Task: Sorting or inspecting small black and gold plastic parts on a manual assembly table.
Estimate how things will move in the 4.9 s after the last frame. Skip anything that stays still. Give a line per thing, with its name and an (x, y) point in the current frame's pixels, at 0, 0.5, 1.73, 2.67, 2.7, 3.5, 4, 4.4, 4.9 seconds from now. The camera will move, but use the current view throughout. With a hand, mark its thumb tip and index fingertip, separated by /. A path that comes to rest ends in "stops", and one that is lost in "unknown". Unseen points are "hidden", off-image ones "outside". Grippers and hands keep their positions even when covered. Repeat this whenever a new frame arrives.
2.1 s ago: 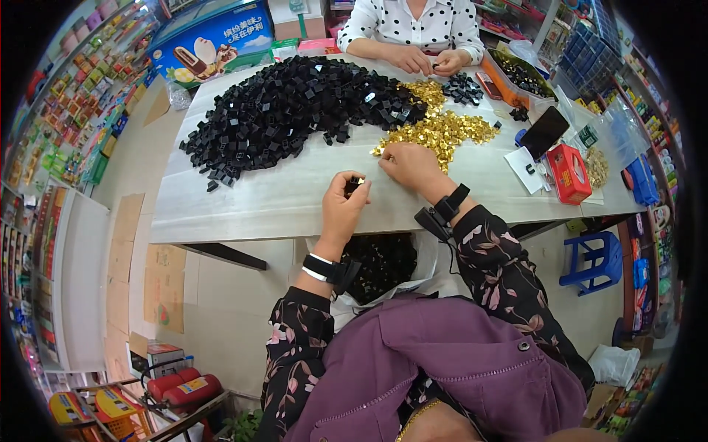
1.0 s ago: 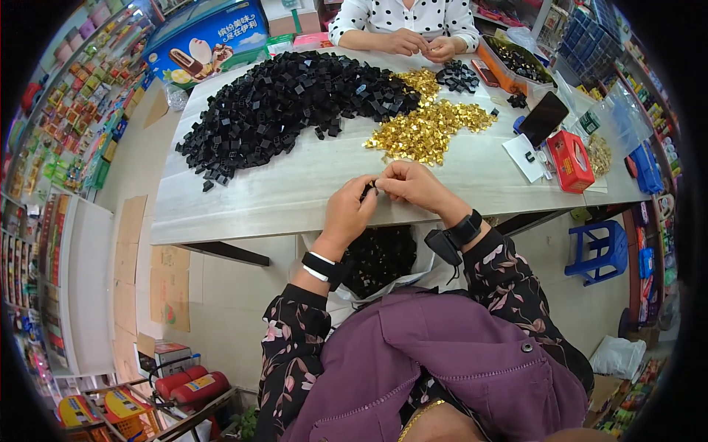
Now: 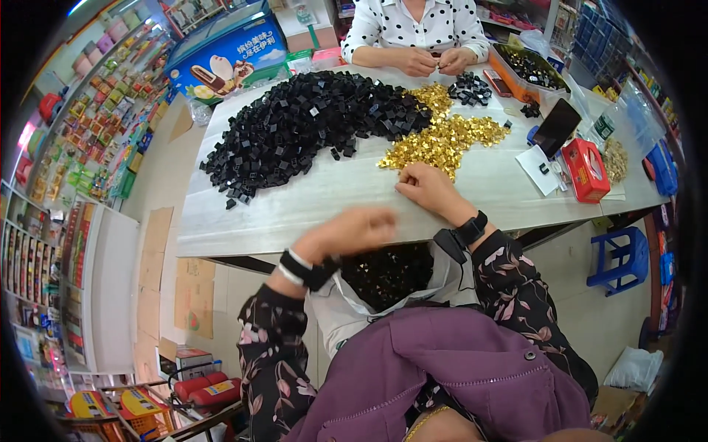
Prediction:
handful of small black plastic parts: hidden (346, 145) (382, 191) (382, 201) (383, 201) (367, 192) (371, 190) (371, 194) (368, 197)
left hand: (390, 238)/(396, 219) (348, 168)/(351, 162) (386, 198)/(387, 188) (387, 206)/(388, 193) (386, 206)/(387, 193) (380, 194)/(374, 186) (380, 196)/(373, 177) (378, 199)/(375, 184) (374, 202)/(375, 189)
right hand: (401, 187)/(407, 186) (398, 188)/(404, 185) (393, 194)/(389, 192) (391, 194)/(393, 195) (391, 194)/(394, 196) (395, 177)/(394, 168) (390, 182)/(390, 174) (397, 186)/(396, 178) (402, 188)/(400, 181)

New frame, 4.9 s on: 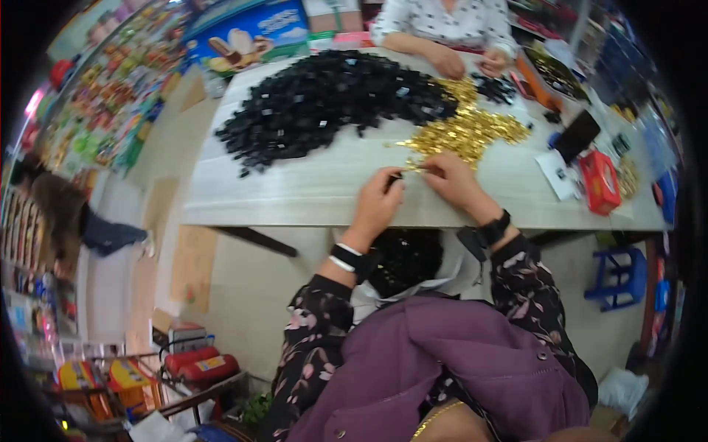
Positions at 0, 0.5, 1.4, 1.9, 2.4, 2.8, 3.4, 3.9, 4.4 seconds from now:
handful of small black plastic parts: (394, 179) (398, 180) (407, 187) (411, 192) (405, 188) (361, 163) (353, 137) (401, 187) (405, 190)
small gold clip: hidden hidden hidden hidden hidden hidden (418, 169) (414, 186) (413, 188)
left hand: (400, 184)/(401, 172) (403, 185)/(404, 175) (409, 194)/(412, 181) (412, 199)/(417, 186) (408, 194)/(413, 182) (362, 148)/(369, 147) (359, 141)/(350, 138) (406, 192)/(405, 181) (409, 197)/(412, 186)
right hand: (428, 175)/(427, 168) (432, 179)/(438, 175) (421, 185)/(418, 183) (420, 190)/(425, 195) (417, 186)/(421, 193) (424, 173)/(428, 168) (424, 178)/(421, 174) (419, 187)/(415, 184) (417, 189)/(422, 190)

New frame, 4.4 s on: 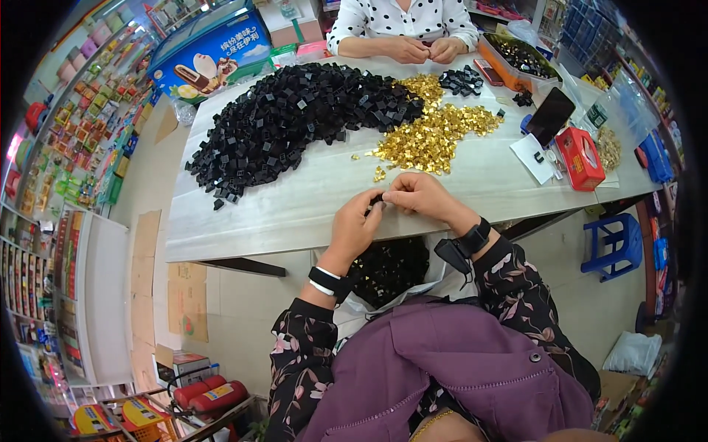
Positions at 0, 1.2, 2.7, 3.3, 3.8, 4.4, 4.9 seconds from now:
right hand: (388, 197)/(393, 197) (380, 186)/(378, 190) (381, 189)/(387, 196) (383, 189)/(388, 197) (381, 193)/(385, 200) (380, 171)/(384, 164) (382, 171)/(384, 168)

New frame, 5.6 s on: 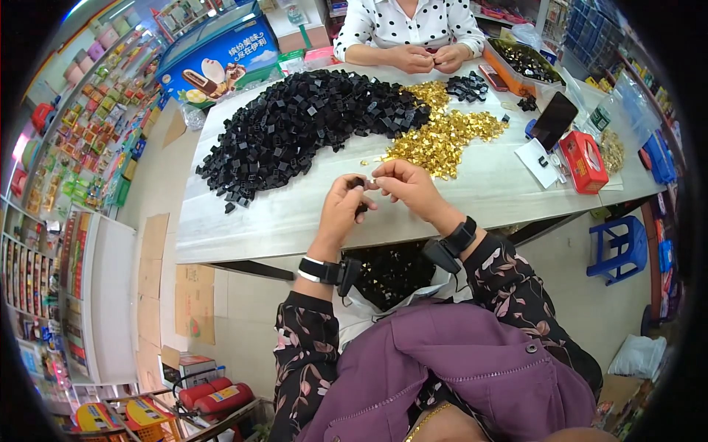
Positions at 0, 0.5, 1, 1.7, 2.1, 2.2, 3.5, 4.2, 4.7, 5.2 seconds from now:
handful of small black plastic parts: (357, 186) (374, 195) (383, 199) (348, 190) (368, 193) (373, 194) (341, 197) (337, 156) (352, 185) (375, 196)
small gold clip: (363, 162) (363, 162) (363, 162) (363, 162) (363, 162) (363, 162) (364, 164) hidden hidden (384, 188)
left hand: (362, 187)/(363, 179) (380, 199)/(381, 187) (385, 207)/(387, 194) (361, 187)/(359, 180) (379, 192)/(373, 185) (381, 195)/(379, 186) (337, 174)/(344, 172) (333, 161)/(336, 152) (353, 190)/(352, 182) (382, 199)/(381, 191)
right hand: (380, 181)/(376, 176) (386, 188)/(382, 185) (392, 193)/(397, 200) (394, 178)/(399, 173) (394, 183)/(392, 180) (389, 185)/(386, 183) (366, 168)/(370, 163) (363, 176)/(365, 169) (384, 188)/(384, 187) (390, 186)/(389, 189)

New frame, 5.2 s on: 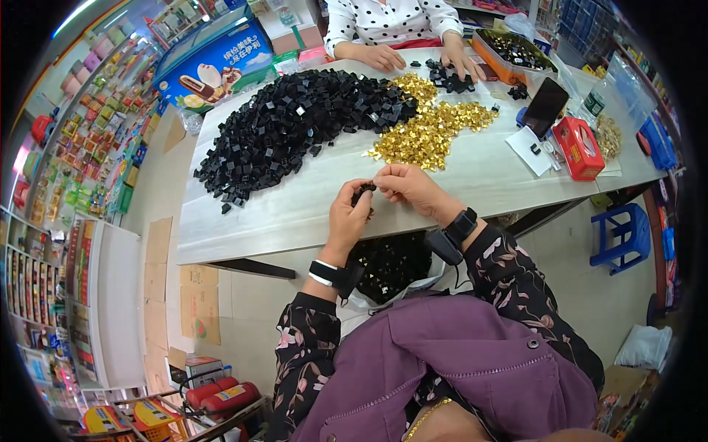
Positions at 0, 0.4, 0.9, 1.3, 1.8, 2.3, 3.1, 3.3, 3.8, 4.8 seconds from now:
handful of small black plastic parts: (364, 190) (366, 194) (349, 186) (344, 189) (352, 190) (362, 190) (375, 194) (373, 196) (394, 222) hidden
small gold clip: hidden hidden hidden hidden (372, 173) (366, 181) (380, 188) (377, 190) hidden hidden
left hand: (371, 193)/(371, 185) (374, 196)/(376, 184) (350, 184)/(354, 175) (352, 184)/(353, 175) (364, 187)/(358, 174) (369, 192)/(367, 179) (376, 197)/(377, 183) (377, 198)/(378, 185) (391, 223)/(397, 212) (309, 173)/(306, 166)
right hand: (378, 180)/(378, 183) (378, 187)/(381, 193) (371, 168)/(373, 168) (376, 162)/(382, 161) (378, 170)/(374, 175) (374, 176)/(373, 181) (382, 185)/(388, 191) (381, 186)/(387, 193) (375, 168)/(380, 164) (382, 185)/(386, 180)

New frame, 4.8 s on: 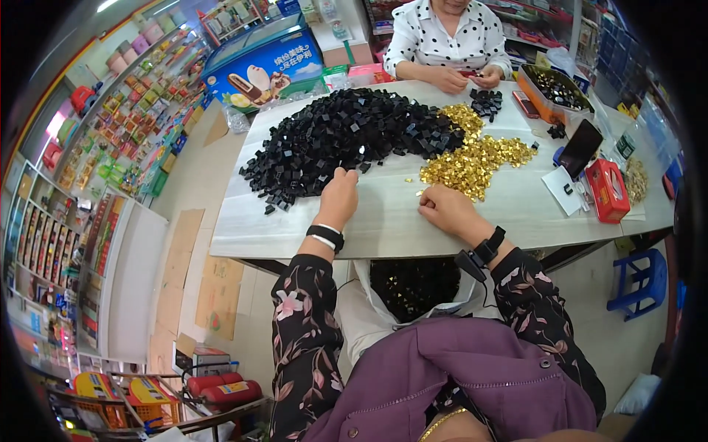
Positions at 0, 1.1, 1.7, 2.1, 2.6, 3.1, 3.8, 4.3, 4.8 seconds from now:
handful of small black plastic parts: hidden (413, 215) (412, 220) (415, 220) (400, 212) (397, 217) (408, 220) (413, 223) (403, 213)
left hand: (353, 189)/(352, 182) (422, 220)/(419, 214) (418, 225)/(418, 213) (418, 225)/(420, 214) (405, 219)/(405, 208) (406, 217)/(401, 209) (411, 224)/(413, 214) (417, 227)/(420, 217) (406, 218)/(410, 206)
right hand: (422, 209)/(426, 205) (429, 209)/(425, 210) (427, 210)/(426, 215) (426, 215)/(429, 221) (412, 196)/(416, 200) (423, 200)/(426, 196) (420, 222)/(420, 216) (426, 219)/(424, 216) (413, 199)/(409, 198)

